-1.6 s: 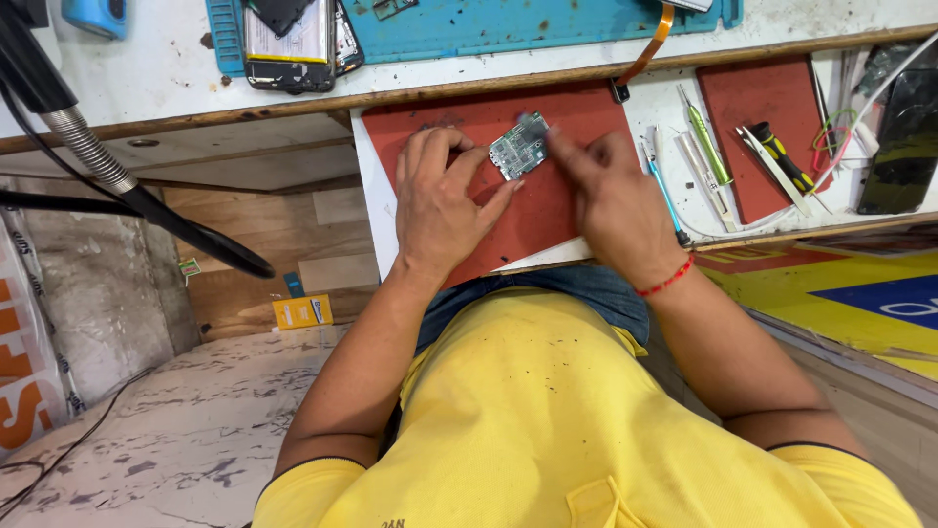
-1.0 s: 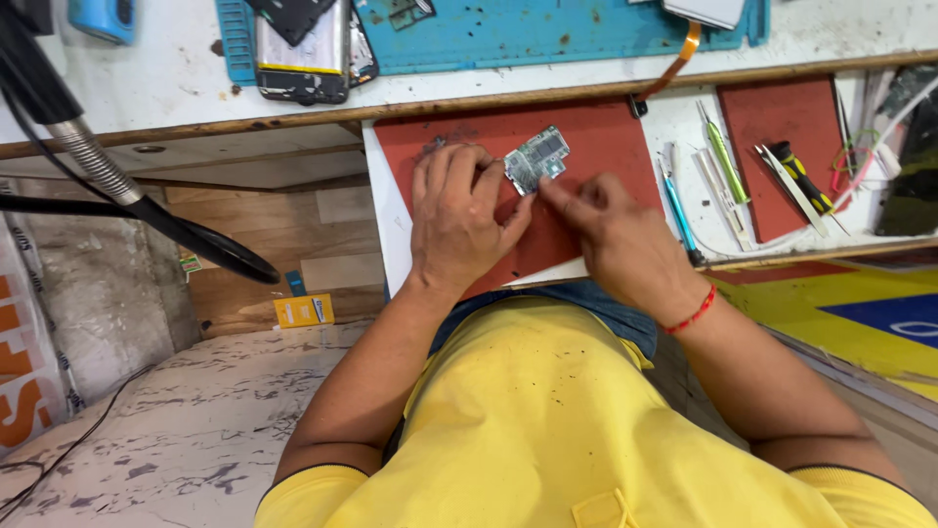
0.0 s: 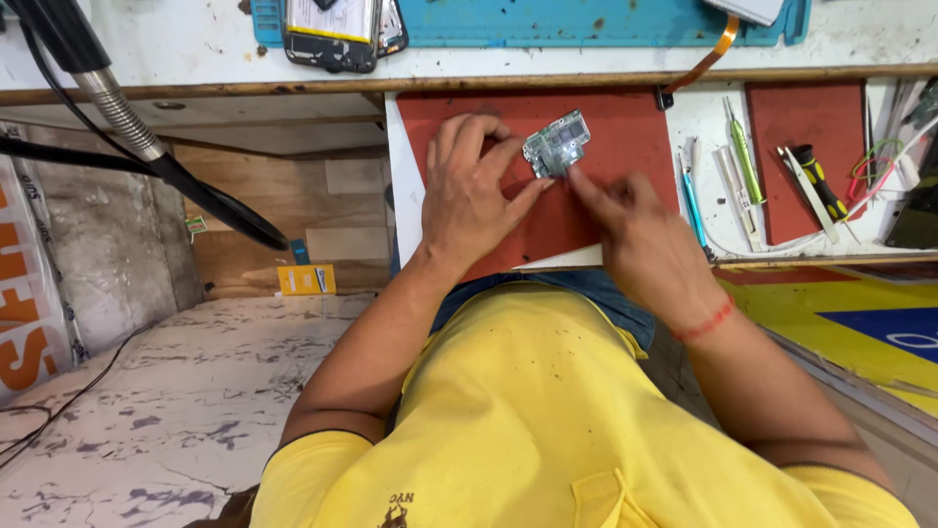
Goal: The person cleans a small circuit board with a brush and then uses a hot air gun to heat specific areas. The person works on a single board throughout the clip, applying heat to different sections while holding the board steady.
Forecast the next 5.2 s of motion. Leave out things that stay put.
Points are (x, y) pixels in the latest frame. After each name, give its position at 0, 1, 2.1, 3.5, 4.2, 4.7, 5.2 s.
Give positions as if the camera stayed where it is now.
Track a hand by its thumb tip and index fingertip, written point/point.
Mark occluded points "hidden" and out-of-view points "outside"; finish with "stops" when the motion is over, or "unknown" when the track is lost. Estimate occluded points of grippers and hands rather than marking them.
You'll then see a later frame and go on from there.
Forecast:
small green circuit board: (555, 144) (550, 146) (539, 168) (548, 149) (547, 152) (543, 150) (553, 134)
purple toothbrush: (563, 158) (548, 141) (555, 157) (571, 132) (571, 134) (565, 132) (582, 108)
left hand: (542, 188)/(519, 146) (540, 183)/(516, 145) (536, 195)/(510, 152) (564, 177)/(532, 140) (546, 182)/(519, 148) (532, 186)/(513, 153) (532, 188)/(514, 150)
right hand: (602, 214)/(565, 162) (593, 186)/(565, 139) (599, 207)/(559, 160) (602, 192)/(574, 146) (606, 189)/(577, 141) (611, 196)/(575, 152) (623, 182)/(586, 135)

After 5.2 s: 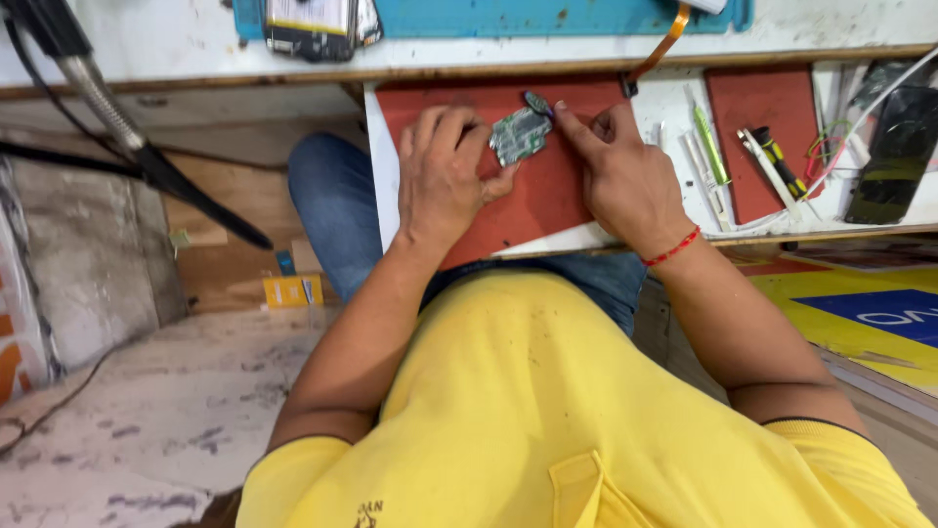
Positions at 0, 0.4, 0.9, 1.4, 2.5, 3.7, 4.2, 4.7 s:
purple toothbrush: (542, 107) (622, 147) (655, 152) stops
black hot air gun with hose: (48, 22) (48, 22) outside (505, 171) (434, 200) (427, 192) (434, 199) (428, 202)
left hand: (504, 185)/(484, 149) (276, 124)/(183, 95) (54, 59)/outside (504, 257)/(463, 233) (479, 190)/(469, 161) (464, 172)/(452, 148) (482, 188)/(471, 163) (477, 187)/(470, 165)
right hand: (587, 174)/(549, 132) (621, 154)/(625, 124) (571, 180)/(587, 134) (541, 188)/(547, 144) (554, 153)/(545, 118) stops

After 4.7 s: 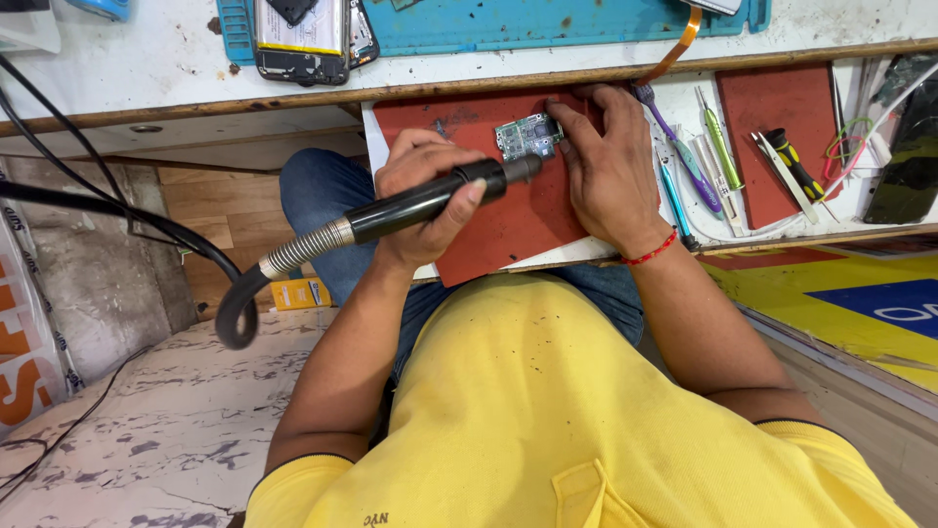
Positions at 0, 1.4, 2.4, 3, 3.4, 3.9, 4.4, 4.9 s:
left hand: (487, 185)/(480, 160) (464, 169)/(454, 147) (481, 179)/(468, 146) (475, 175)/(460, 141) (482, 198)/(473, 166) (468, 169)/(456, 147) (458, 166)/(444, 140) (478, 167)/(462, 132)
right hand: (563, 143)/(556, 103) (580, 141)/(579, 98) (559, 157)/(553, 115) (570, 148)/(567, 109) (573, 162)/(563, 105) (569, 166)/(564, 110) (578, 163)/(577, 103) (579, 154)/(573, 108)

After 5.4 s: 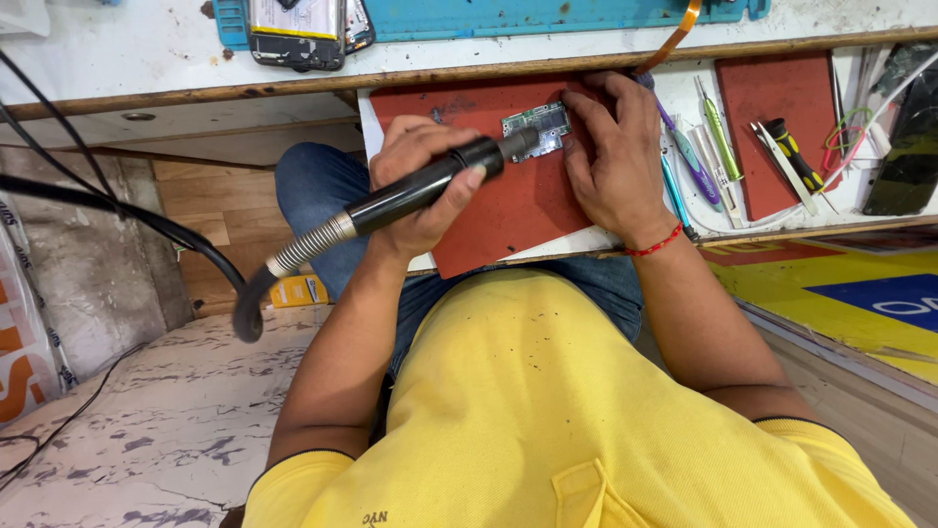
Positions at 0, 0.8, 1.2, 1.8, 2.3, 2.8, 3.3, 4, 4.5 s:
small green circuit board: (538, 128) (534, 124) (536, 125) (536, 124) (533, 131) (534, 135) (531, 133) (515, 151) (527, 123)
black hot air gun with hose: (432, 183) (443, 191) (447, 190) (445, 191) (427, 179) (408, 186) (394, 193) (411, 190) (413, 195)
left hand: (485, 173)/(475, 140) (496, 188)/(484, 149) (501, 190)/(488, 152) (499, 189)/(488, 149) (479, 162)/(464, 130) (473, 179)/(464, 150) (446, 171)/(441, 146) (465, 177)/(450, 140) (473, 198)/(461, 155)
right hand: (572, 140)/(568, 93) (573, 140)/(567, 92) (572, 139)/(567, 93) (575, 140)/(567, 94) (556, 156)/(555, 99) (567, 156)/(553, 107) (567, 155)/(562, 98) (542, 159)/(537, 111) (560, 138)/(559, 94)

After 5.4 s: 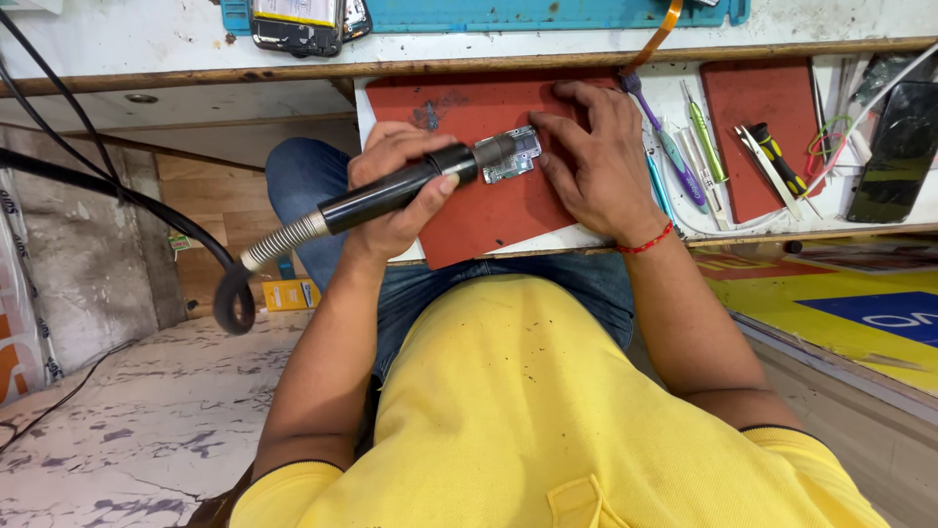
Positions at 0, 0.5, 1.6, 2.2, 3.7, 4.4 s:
small green circuit board: (510, 155) (513, 160) (528, 134) (517, 150) (524, 128) (522, 144)
left hand: (462, 188)/(453, 147) (460, 190)/(447, 153) (447, 177)/(430, 143) (461, 181)/(445, 140) (452, 184)/(441, 146) (453, 182)/(445, 151)
right hand: (542, 159)/(535, 118) (542, 166)/(540, 127) (560, 145)/(543, 106) (547, 151)/(540, 112) (556, 142)/(556, 94) (553, 161)/(535, 112)

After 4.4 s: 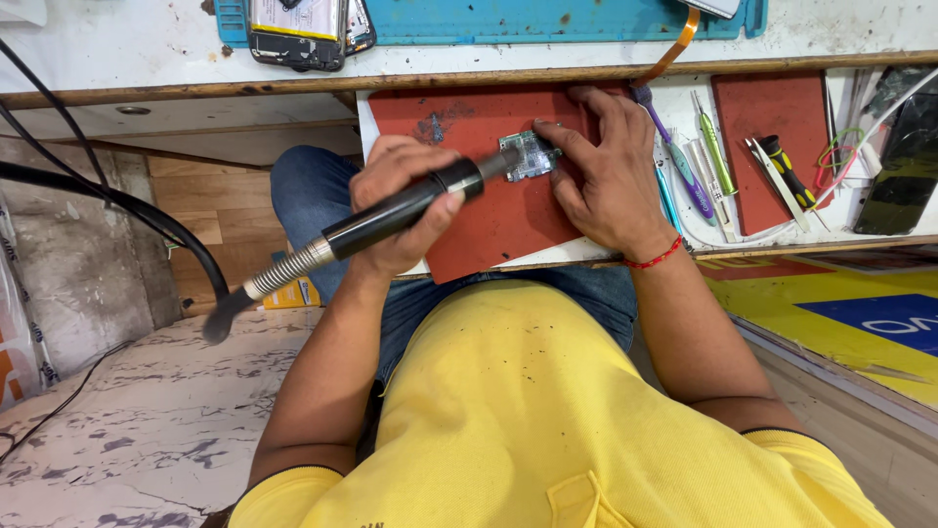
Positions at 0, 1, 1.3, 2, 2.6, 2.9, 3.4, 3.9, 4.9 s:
small green circuit board: (529, 154) (530, 141) (526, 141) (527, 136) (511, 161) (508, 154) (514, 148) (515, 154) (515, 144)
right hand: (560, 172)/(543, 122) (553, 163)/(559, 105) (552, 163)/(552, 106) (557, 163)/(563, 104) (545, 169)/(542, 129) (540, 171)/(538, 130) (546, 164)/(546, 122) (551, 162)/(543, 123) (549, 157)/(548, 117)

